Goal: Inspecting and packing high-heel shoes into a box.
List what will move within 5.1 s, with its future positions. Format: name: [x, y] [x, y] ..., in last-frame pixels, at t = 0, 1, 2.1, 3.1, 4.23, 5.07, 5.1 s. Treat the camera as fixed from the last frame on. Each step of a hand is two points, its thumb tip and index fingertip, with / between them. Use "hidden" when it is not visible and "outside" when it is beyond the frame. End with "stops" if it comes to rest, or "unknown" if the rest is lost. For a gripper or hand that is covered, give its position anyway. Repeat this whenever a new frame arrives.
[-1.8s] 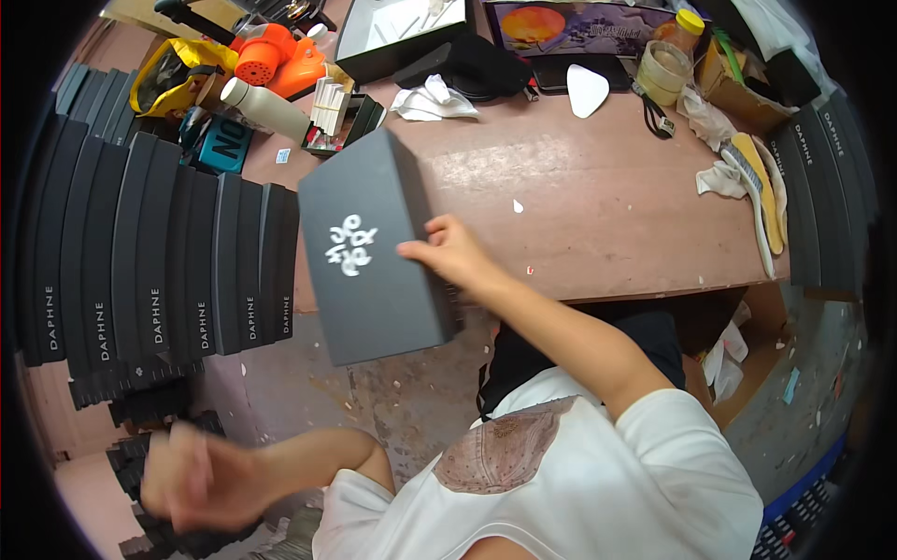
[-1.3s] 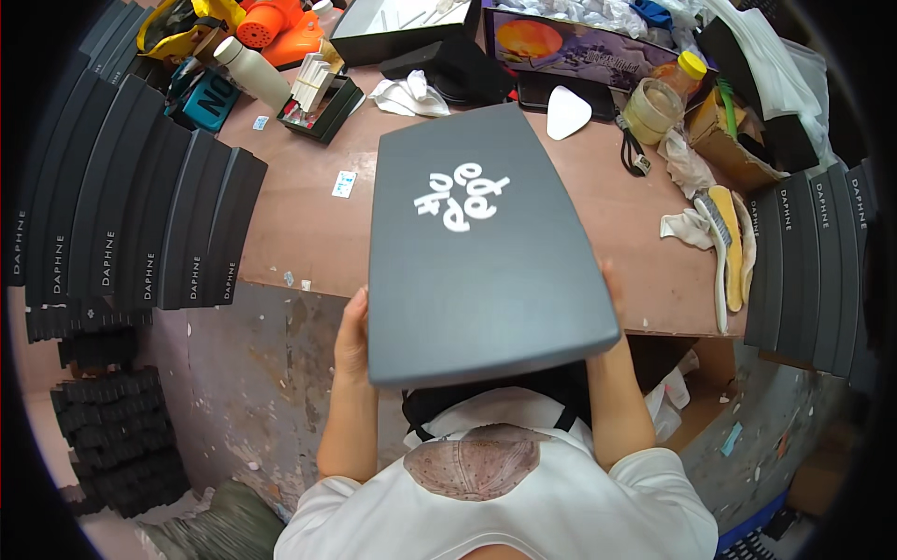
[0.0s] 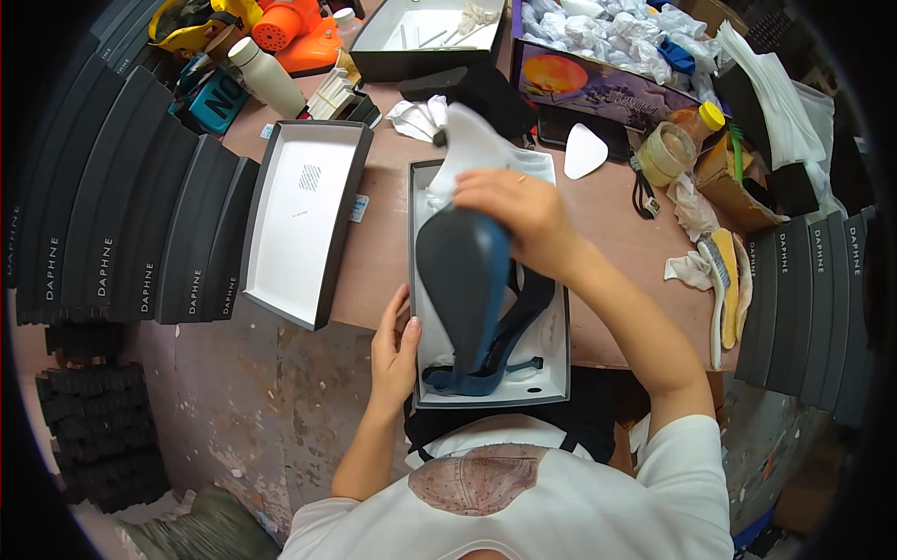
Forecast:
dark gray shoebox base: [489, 287] [391, 252] stops
blue high-heel shoe: [465, 280] [639, 250] stops
blue high-heel shoe: [512, 329] [512, 329] [512, 329] [512, 329] [543, 278] [532, 275] [533, 275]
white cardboard toe insert: hidden hidden hidden hidden [536, 253] [522, 236] [518, 243]
white foam toe pad: hidden [486, 296] [476, 256] [589, 228] [623, 177] stops
white foam toe pad: [472, 137] [446, 192] [614, 163] stops
crumpled tissue paper wad: hidden [452, 258] [407, 212] [539, 196] [566, 120] stops
crumpled tissue paper wad: hidden hidden hidden [588, 169] [611, 129] stops
left hand: [416, 321]/[409, 289] [478, 204]/[447, 178] [405, 227]/[401, 186] [487, 245]/[479, 193] [450, 300]/[436, 226] [520, 296]/[515, 264] [516, 293]/[514, 261]
right hand: [479, 219]/[465, 199] [631, 190]/[647, 176] [457, 280]/[467, 245] [566, 210]/[566, 183] [599, 298]/[568, 318] [541, 269]/[541, 266] [552, 270]/[551, 266]

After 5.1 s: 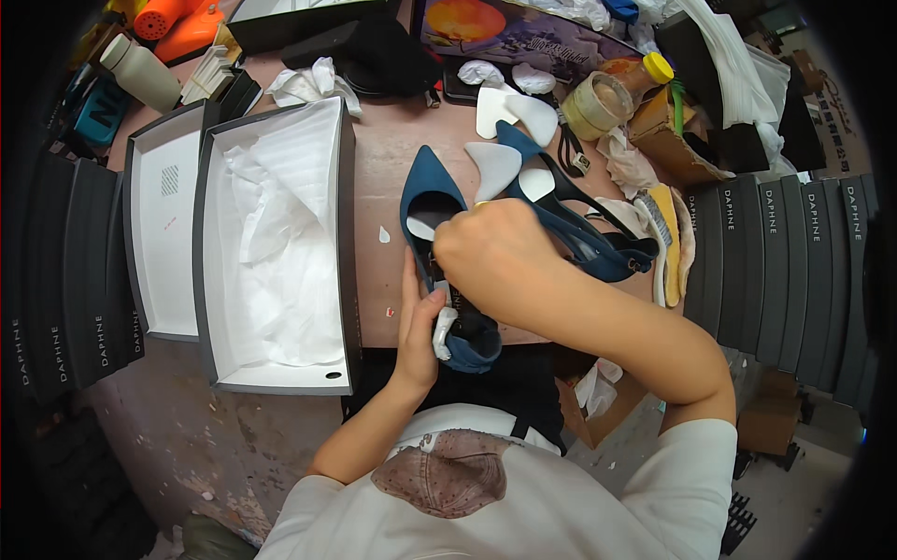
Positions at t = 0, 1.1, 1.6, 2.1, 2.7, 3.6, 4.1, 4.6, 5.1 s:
blue high-heel shoe: [568, 213] [567, 214] [561, 219] [617, 301] [380, 452] [406, 434] [443, 420] [447, 429] [446, 428]
blue high-heel shoe: [446, 259] [464, 248] [464, 248] [464, 248] [451, 225] [520, 241] [476, 386] [452, 444] [472, 426]
white cardboard toe insert: [537, 182] [529, 181] [532, 177] [635, 85] [534, 157] stops
white cardboard toe insert: [423, 227] [529, 112] stops
left hand: [428, 286]/[422, 243] [565, 227]/[534, 218] [579, 237]/[524, 220] [625, 387]/[561, 277] [312, 455]/[399, 443] [354, 430]/[429, 433] [414, 409]/[445, 395] [415, 416]/[441, 417] [422, 407]/[441, 404]
right hand: [468, 254]/[467, 250] [549, 183]/[552, 177] [552, 195]/[552, 193] [707, 147]/[703, 129] [467, 291]/[500, 238] [569, 288]/[571, 246] [628, 447]/[587, 343] [591, 450]/[533, 379] [616, 430]/[554, 366]

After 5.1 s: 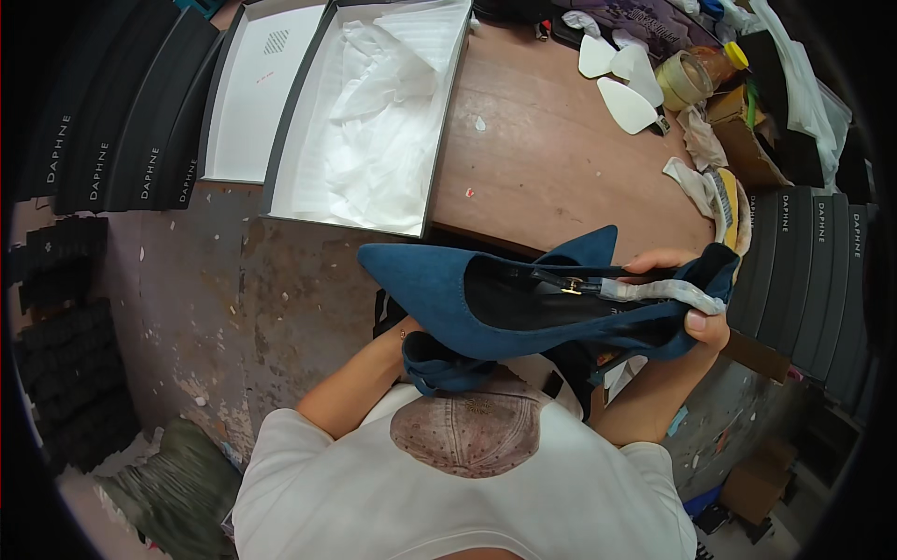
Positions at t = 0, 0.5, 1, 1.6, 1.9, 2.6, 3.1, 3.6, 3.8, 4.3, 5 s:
blue high-heel shoe: [484, 350] [539, 279] [519, 270] [527, 241] [530, 222] [538, 204] [540, 192] [528, 193] [531, 192] [547, 177] [523, 178]
blue high-heel shoe: [544, 301] [564, 298] [648, 203] [576, 254] [570, 244] [579, 222] [586, 225] [586, 227] [587, 227] [600, 191] [589, 183]
white shoe brush: [719, 210] [719, 210] [719, 210] [719, 210] [719, 210] [719, 210] [719, 210] [719, 210] [719, 210] [719, 210] [746, 197]
left hand: [467, 318]/[486, 322] [501, 311]/[515, 303] [469, 238]/[552, 248] [500, 271]/[513, 275] [507, 289]/[521, 282] [489, 241]/[537, 254] [513, 263]/[544, 266] [510, 293]/[542, 254] [504, 296]/[544, 253] [523, 222]/[533, 208] [516, 223]/[508, 207]
right hand: [693, 325]/[633, 258] [706, 323]/[650, 260] [688, 299]/[641, 265] [604, 328]/[567, 315] [596, 319]/[555, 315] [601, 299]/[556, 294] [610, 304]/[562, 300] [592, 303]/[549, 309] [598, 300]/[554, 301] [593, 307]/[575, 328] [741, 242]/[760, 208]

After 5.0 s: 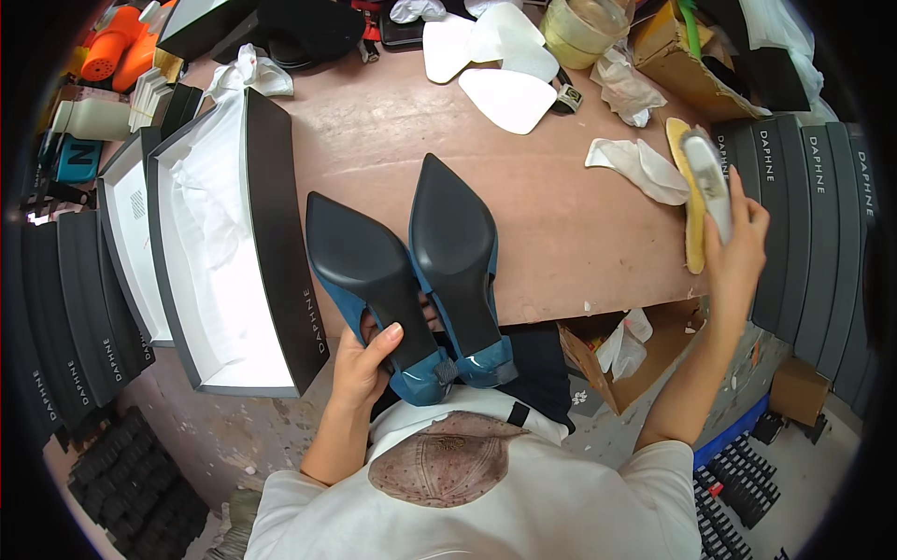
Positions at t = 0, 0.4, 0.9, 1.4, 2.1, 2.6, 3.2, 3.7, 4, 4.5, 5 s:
blue high-heel shoe: [376, 294] [364, 279] stops
white shoe brush: [711, 189] [698, 137] [719, 150] [701, 152] [682, 176] stops
stained yellow and white insole pad: hidden hidden hidden hidden [801, 165] [571, 418] [505, 347] outside outside [784, 123] [690, 57]
plastic bottle with yellow cap: outside outside outside outside outside outside outside outside outside [770, 35] outside
left hand: [399, 327]/[402, 288] [390, 294]/[366, 272] [368, 306]/[303, 260] [355, 324]/[304, 276] [348, 367]/[289, 323] [438, 340]/[433, 264] [358, 319]/[335, 269] [360, 332]/[345, 304] [362, 326]/[350, 298] [388, 373]/[340, 341] [497, 379]/[463, 340]
right hand: [717, 219]/[735, 170] [692, 168]/[703, 138] [700, 152]/[721, 126] [714, 154]/[712, 154] [796, 173]/[802, 164] [715, 329]/[680, 366] [510, 324]/[476, 249] outside outside [806, 121]/[794, 107] outside

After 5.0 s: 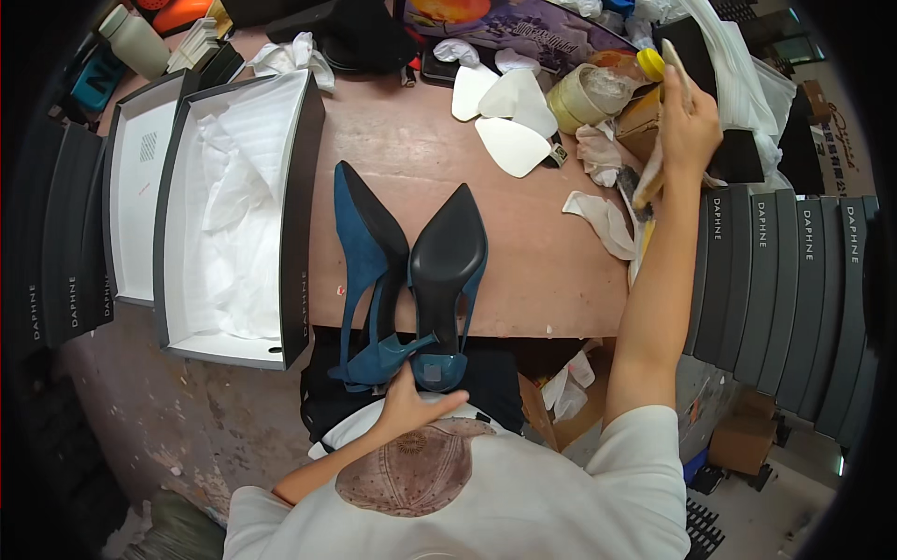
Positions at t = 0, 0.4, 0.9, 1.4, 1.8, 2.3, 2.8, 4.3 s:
blue high-heel shoe: [446, 287] [467, 345] [460, 341] [461, 341] [463, 335] [461, 338] [473, 334] [516, 267]
stained yellow and white insole pad: [662, 133] [507, 326] [487, 294] [490, 347] [535, 270] [528, 271] [462, 354] [564, 331]
left hand: [460, 390]/[430, 352] [447, 422]/[428, 370] [445, 423]/[426, 371] [437, 422]/[420, 373] [436, 420]/[421, 371] [435, 422]/[416, 374] [448, 421]/[426, 374] [392, 318]/[338, 265]
right hand: [669, 70]/[676, 75] [510, 343]/[512, 317] [497, 306]/[499, 287] [509, 338]/[506, 322] [529, 273]/[532, 258] [521, 277]/[528, 266] [488, 365]/[483, 351] [580, 295]/[574, 282]

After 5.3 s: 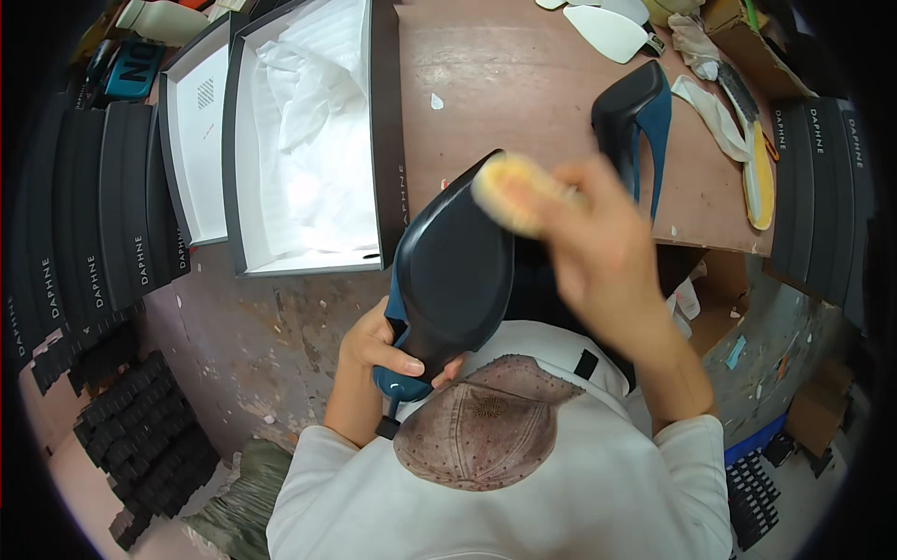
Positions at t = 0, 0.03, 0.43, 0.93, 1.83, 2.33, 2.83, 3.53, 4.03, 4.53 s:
blue high-heel shoe: [446, 280] [442, 282] [467, 261] [473, 211] [542, 158] [525, 225] [462, 74] [454, 132] stops
blue high-heel shoe: [635, 147] [635, 147] [635, 147] [635, 147] [635, 147] [635, 147] [618, 170] [655, 217] [621, 255] [624, 270]
white shoe brush: [747, 133] [747, 133] [747, 133] [747, 133] [624, 230] [596, 227] [653, 132] [785, 303] [762, 246] [713, 257]
stained yellow and white insole pad: [519, 196] [551, 173] [471, 279] [809, 144] [777, 179] stops
left hand: [414, 377]/[457, 327] [414, 378]/[460, 327] [442, 365]/[474, 313] [456, 322]/[498, 261] [522, 262]/[562, 220] [487, 324]/[539, 288] [478, 116]/[446, 52] [641, 292]/[651, 250] [591, 318]/[596, 303] [602, 331]/[605, 315]
right hand: [519, 295]/[483, 267] [538, 264]/[504, 229] [538, 269]/[502, 242] [806, 158]/[813, 137] [720, 220]/[729, 135] [690, 189]/[704, 114] [618, 166]/[662, 157] [733, 321]/[786, 286] [718, 281]/[744, 235] [711, 292]/[739, 250]

